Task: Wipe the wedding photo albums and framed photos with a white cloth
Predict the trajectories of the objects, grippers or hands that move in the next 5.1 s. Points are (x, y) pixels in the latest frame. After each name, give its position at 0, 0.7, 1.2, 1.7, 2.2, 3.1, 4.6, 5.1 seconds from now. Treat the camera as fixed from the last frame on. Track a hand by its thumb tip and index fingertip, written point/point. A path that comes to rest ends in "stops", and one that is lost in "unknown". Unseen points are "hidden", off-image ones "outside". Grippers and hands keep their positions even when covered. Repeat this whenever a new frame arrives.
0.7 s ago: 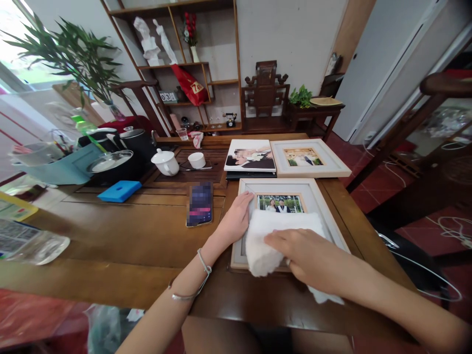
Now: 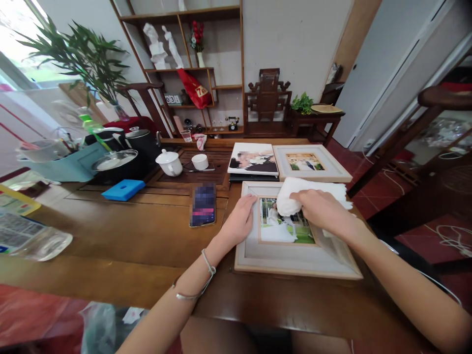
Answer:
white cloth: (310, 195) (294, 208) (299, 207) (317, 190) (299, 230) (287, 234) (300, 199) (309, 249)
right hand: (313, 210)/(292, 209) (302, 220)/(280, 222) (307, 223)/(288, 215) (323, 204)/(302, 193) (310, 241)/(287, 234) (304, 247)/(283, 242) (299, 216)/(283, 212) (335, 262)/(303, 256)

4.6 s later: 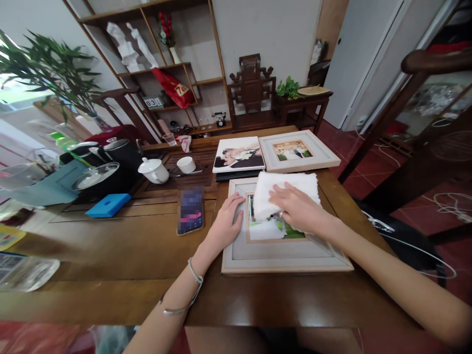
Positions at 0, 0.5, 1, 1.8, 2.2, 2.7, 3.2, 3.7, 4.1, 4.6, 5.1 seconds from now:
white cloth: (285, 193) (297, 244) hidden hidden (297, 175) (278, 225) (312, 224) (295, 194) (294, 210) (281, 211) (281, 250)
right hand: (286, 210)/(271, 208) (323, 255)/(291, 252) unknown

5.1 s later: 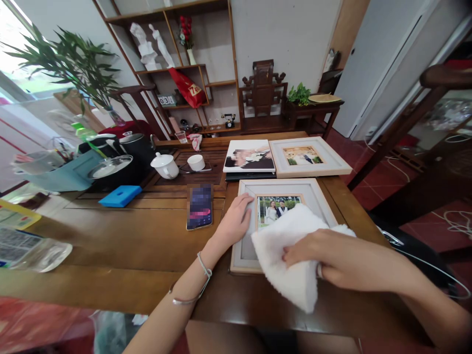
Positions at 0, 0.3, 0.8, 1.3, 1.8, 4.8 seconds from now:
white cloth: (294, 252) (298, 199) (301, 200) (309, 192) (316, 184) (307, 244)
left hand: (249, 210)/(255, 200) (249, 209)/(256, 200) (248, 211)/(255, 200) (248, 213)/(249, 207) (252, 209)/(257, 200) (252, 210)/(257, 202)
right hand: (324, 264)/(290, 272) (299, 220)/(276, 213) (309, 218)/(283, 214) unknown

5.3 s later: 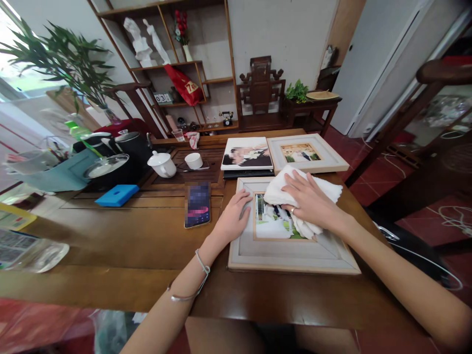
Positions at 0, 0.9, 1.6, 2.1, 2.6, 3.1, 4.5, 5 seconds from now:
white cloth: (299, 195) (321, 171) (301, 247) (295, 191) (297, 239) (280, 211) (287, 195) (298, 226)
right hand: (291, 202)/(283, 191) (320, 190)/(296, 177) (330, 255)/(289, 258) (303, 208)/(275, 201) (331, 243)/(294, 255) (296, 228)/(265, 226) (297, 213)/(270, 207) (327, 234)/(296, 245)

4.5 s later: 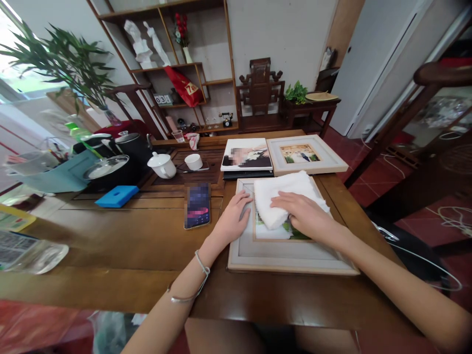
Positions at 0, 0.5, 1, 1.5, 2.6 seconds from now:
white cloth: (286, 196) (297, 226) (283, 208) (295, 214) (305, 213)
left hand: (249, 208)/(255, 201) (249, 208)/(255, 201) (245, 206)/(255, 201) (243, 206)/(241, 191) (253, 203)/(247, 198)
right hand: (296, 214)/(270, 208) (326, 234)/(295, 245) (295, 225)/(270, 231) (314, 227)/(287, 222) (317, 219)/(333, 186)

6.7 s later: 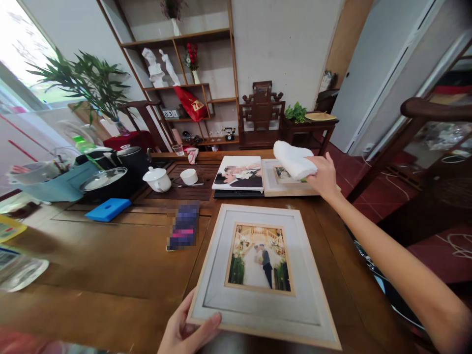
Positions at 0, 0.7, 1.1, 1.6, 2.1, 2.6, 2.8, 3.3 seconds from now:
white cloth: (294, 160) (303, 213) (296, 215) (289, 217) (286, 217) (287, 217) (286, 218) (286, 240)
framed wedding photo with golden arch scene: (260, 260) (263, 261) (261, 248) stops
left hand: (220, 310)/(213, 283) (229, 250)/(228, 224) (229, 240)/(238, 228) (233, 245)/(237, 224) (234, 244)/(236, 224) stops
right hand: (306, 172)/(301, 160) (310, 209)/(304, 203) unknown

